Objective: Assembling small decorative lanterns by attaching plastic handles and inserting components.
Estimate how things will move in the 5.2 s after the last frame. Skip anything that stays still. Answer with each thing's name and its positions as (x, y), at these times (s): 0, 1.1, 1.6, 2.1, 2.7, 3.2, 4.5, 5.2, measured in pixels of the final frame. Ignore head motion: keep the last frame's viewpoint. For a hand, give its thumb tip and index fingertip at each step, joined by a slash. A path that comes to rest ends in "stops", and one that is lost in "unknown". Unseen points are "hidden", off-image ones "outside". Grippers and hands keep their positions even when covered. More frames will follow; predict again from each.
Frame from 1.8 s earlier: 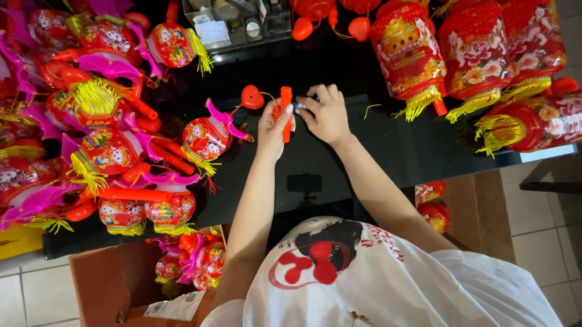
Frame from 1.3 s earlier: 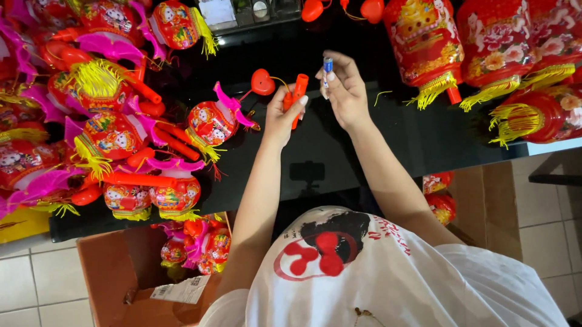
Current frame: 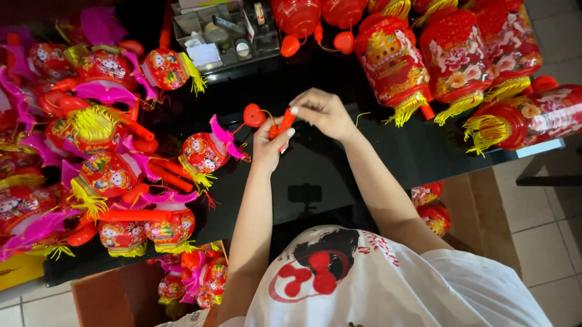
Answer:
red plastic handle tube: (286, 127) (285, 127) (284, 127) (285, 126) (283, 127) (285, 128) (292, 117) (291, 127)
blue and white battery: hidden (303, 99) (316, 95) (311, 98) (307, 100) (311, 105) hidden hidden
left hand: (293, 131)/(289, 119) (293, 130)/(288, 118) (293, 130)/(288, 119) (294, 130)/(288, 118) (292, 130)/(288, 120) (294, 132)/(289, 121) (275, 109)/(273, 101) (274, 112)/(271, 106)
right hand: (293, 110)/(295, 108) (303, 97)/(307, 86) (321, 91)/(321, 78) (314, 94)/(311, 83) (307, 96)/(316, 83) (303, 110)/(303, 94) (293, 122)/(288, 114) (288, 132)/(286, 120)

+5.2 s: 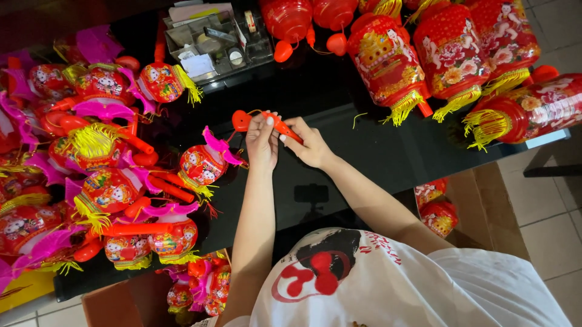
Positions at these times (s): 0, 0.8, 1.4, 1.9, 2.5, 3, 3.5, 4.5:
left hand: (270, 119)/(267, 112) (280, 123)/(271, 113) (277, 124)/(272, 109) (278, 125)/(273, 109) (278, 125)/(272, 109) (278, 125)/(273, 109) (279, 126)/(273, 111) (281, 130)/(276, 114)
right hand: (285, 138)/(282, 126) (284, 135)/(284, 125) (287, 136)/(285, 125) (286, 138)/(285, 126) (288, 135)/(282, 128) (288, 134)/(283, 121) (292, 131)/(285, 123) (285, 143)/(290, 135)

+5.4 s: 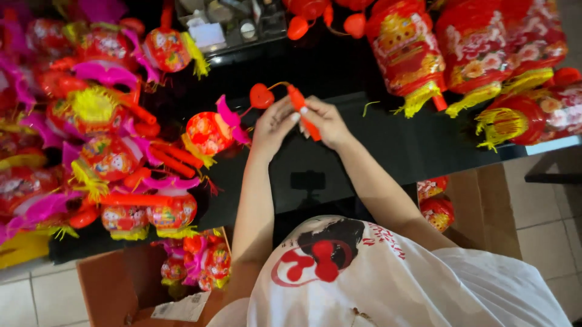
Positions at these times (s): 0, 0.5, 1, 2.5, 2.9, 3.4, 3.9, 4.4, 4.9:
small red lantern with pink top: (209, 134) (220, 107) (247, 119) (283, 124) (282, 139) (281, 128) (259, 124) stops
red plastic handle tube: (306, 116) (316, 113) (325, 100) (318, 104) (316, 128) (322, 117) (327, 117) (321, 116) (305, 111)
left hand: (295, 116)/(288, 96) (231, 120)/(209, 82) (250, 117)/(231, 99) (292, 144)/(273, 106) (290, 172)/(288, 150) (272, 131)/(262, 118) (298, 143)/(290, 136) (308, 105)/(309, 89) (291, 105)/(296, 92)
right hand: (302, 109)/(295, 106) (309, 105)/(303, 89) (330, 86)/(318, 76) (316, 113)/(315, 95) (334, 143)/(319, 155) (325, 107)/(321, 90) (326, 96)/(313, 92) (317, 114)/(311, 96) (317, 115)/(309, 113)

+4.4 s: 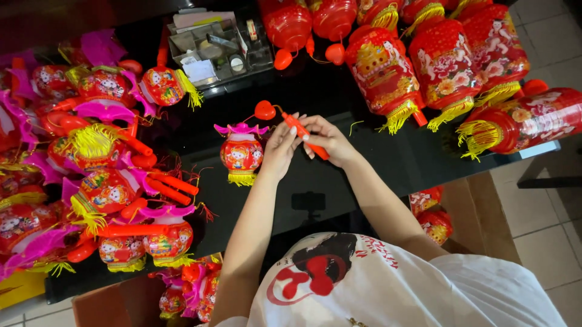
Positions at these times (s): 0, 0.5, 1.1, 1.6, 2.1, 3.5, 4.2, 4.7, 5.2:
red plastic handle tube: (308, 139) (293, 135) (295, 134) (299, 132) (299, 133) (290, 147) (298, 97) (284, 134) (296, 105)
blue and white battery: hidden hidden hidden hidden hidden (268, 131) (273, 142) (276, 136) (289, 125)
left hand: (294, 129)/(295, 114) (279, 130)/(284, 118) (275, 130)/(278, 119) (276, 129)/(279, 119) (275, 129)/(278, 119) (254, 121)/(265, 119) (260, 119)/(274, 119) (262, 123)/(275, 118) (272, 123)/(276, 116)
right hand: (304, 137)/(297, 121) (304, 138)/(296, 137) (310, 132)/(307, 139) (313, 131)/(310, 136) (311, 133)/(308, 135) (292, 155)/(291, 151) (303, 85)/(297, 85) (274, 143)/(277, 124) (295, 118)/(302, 102)

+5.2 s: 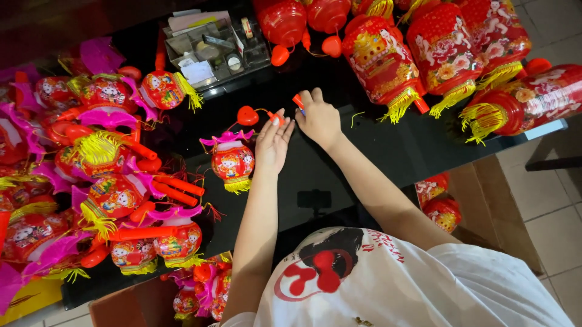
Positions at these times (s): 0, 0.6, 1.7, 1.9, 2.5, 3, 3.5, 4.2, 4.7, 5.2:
red plastic handle tube: (298, 101) (307, 132) (298, 137) (298, 138) (297, 139) (299, 134) stops
blue and white battery: (292, 121) (309, 106) stops
right hand: (298, 114)/(304, 97) (302, 144)/(302, 135) (301, 144)/(298, 135) (299, 144)/(298, 136) (297, 146)/(298, 137) (301, 144)/(303, 130) (294, 146)/(299, 128) (300, 140)/(306, 133) (299, 141)/(300, 130) (301, 140)/(301, 129)

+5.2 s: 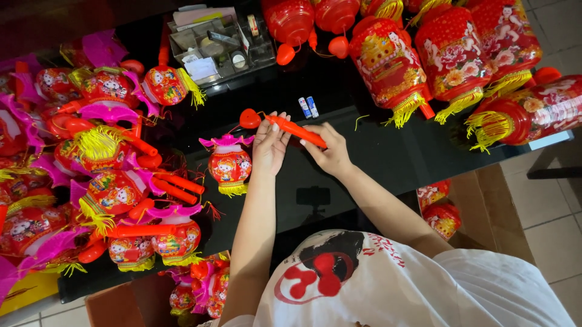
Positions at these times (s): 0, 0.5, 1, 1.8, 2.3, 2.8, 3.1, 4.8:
small red lantern with pink top: (230, 165) (230, 165) (230, 165) (246, 157) (267, 184) (259, 191) (219, 221) hidden
red plastic handle tube: (303, 134) (303, 134) (303, 134) (318, 128) (317, 119) (279, 163) (219, 193) hidden
left hand: (277, 126)/(275, 114) (278, 126)/(275, 115) (284, 128)/(281, 115) (270, 164)/(238, 120) (255, 179)/(239, 163) (235, 194)/(222, 179) (188, 237)/(167, 218) unknown
right hand: (304, 140)/(304, 129) (303, 142)/(307, 134) (303, 142)/(306, 132) (320, 133)/(319, 125) (327, 132)/(318, 128) (289, 172)/(283, 172) (231, 204)/(227, 202) (253, 165)/(229, 166)

